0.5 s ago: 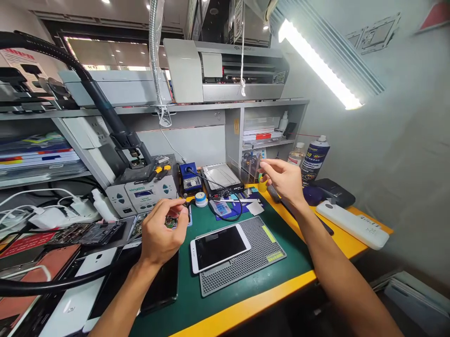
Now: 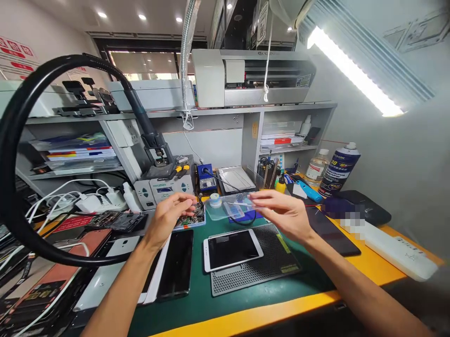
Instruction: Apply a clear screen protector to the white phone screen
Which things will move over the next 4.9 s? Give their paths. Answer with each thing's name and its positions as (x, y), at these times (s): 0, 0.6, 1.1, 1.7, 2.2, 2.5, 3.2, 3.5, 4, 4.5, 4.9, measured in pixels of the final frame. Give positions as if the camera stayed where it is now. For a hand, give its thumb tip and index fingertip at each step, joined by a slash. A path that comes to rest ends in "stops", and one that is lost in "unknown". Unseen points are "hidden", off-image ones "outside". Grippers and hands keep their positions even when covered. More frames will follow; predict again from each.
clear screen protector: (229, 206) (228, 229) (231, 232) (229, 234) (230, 239) (230, 240) (230, 242) stops
left hand: (192, 199)/(195, 199) (213, 246)/(215, 223) (217, 248)/(217, 234) (217, 253)/(217, 235) (214, 233)/(212, 235) (214, 235)/(212, 238) (217, 238)/(212, 239) stops
right hand: (259, 209)/(254, 204) (256, 233)/(243, 227) (251, 213)/(248, 211) (249, 223)/(249, 223) (247, 225)/(249, 227) (248, 226)/(249, 229) (245, 231)/(247, 230) stops

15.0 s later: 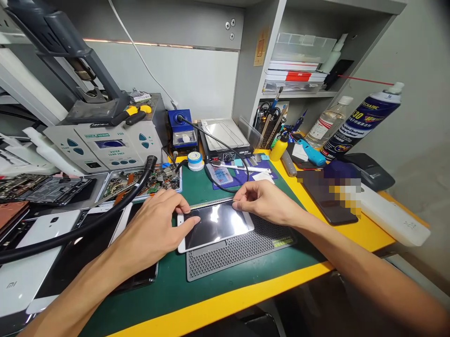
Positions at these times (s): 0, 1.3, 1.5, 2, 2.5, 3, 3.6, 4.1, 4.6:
left hand: (198, 215)/(186, 215) (199, 216)/(185, 216) (199, 217)/(185, 217) (198, 217)/(186, 216) (197, 217)/(185, 217) (196, 218)/(183, 214) (181, 203)/(184, 211) (199, 222)/(202, 196) (207, 224)/(203, 197)
right hand: (234, 206)/(236, 206) (234, 208)/(237, 206) (233, 207)/(237, 206) (233, 207)/(236, 206) (233, 207)/(236, 206) (235, 206)/(236, 202) (245, 174)/(251, 193) (232, 217)/(227, 184) (221, 225)/(224, 190)

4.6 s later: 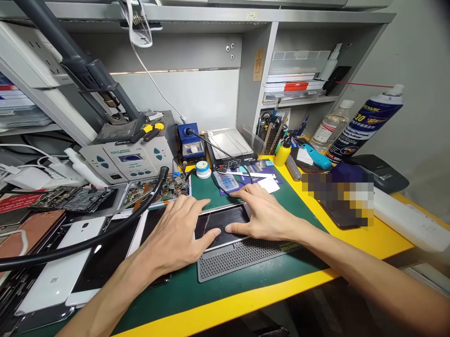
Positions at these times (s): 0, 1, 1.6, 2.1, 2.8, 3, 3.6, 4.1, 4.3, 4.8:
left hand: (215, 228)/(211, 203) (208, 214)/(206, 205) (201, 210)/(205, 207) (201, 212)/(206, 208) (218, 232)/(204, 217) (217, 224)/(204, 217) (213, 213)/(202, 218) (220, 212)/(203, 217) (218, 209)/(203, 217) (212, 212)/(203, 219)
right hand: (228, 229)/(230, 196) (232, 211)/(233, 199) (237, 207)/(235, 199) (241, 204)/(237, 201) (225, 227)/(232, 204) (224, 221)/(233, 205) (230, 206)/(235, 207) (237, 200)/(238, 208) (237, 203)/(237, 209) (222, 210)/(233, 206)

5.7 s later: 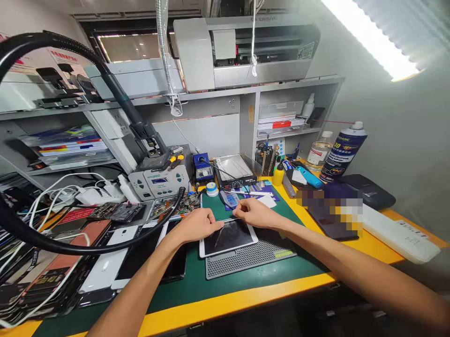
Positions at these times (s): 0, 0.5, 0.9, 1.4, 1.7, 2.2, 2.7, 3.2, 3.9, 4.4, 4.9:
left hand: (223, 223)/(212, 227) (220, 222)/(213, 227) (214, 224)/(210, 227) (211, 222)/(210, 225) (211, 227)/(210, 227) (209, 236)/(211, 227) (210, 242)/(211, 226) (214, 247)/(212, 227) (222, 245)/(213, 226) (227, 238)/(213, 226) (225, 237)/(212, 227)
right hand: (234, 213)/(238, 218) (238, 220)/(239, 222) (244, 219)/(239, 217) (235, 220)/(238, 219) (240, 220)/(238, 218) (242, 227)/(236, 218) (245, 233)/(234, 217) (248, 240)/(234, 219) (239, 235)/(233, 219) (238, 229)/(235, 221) (234, 245)/(235, 220)

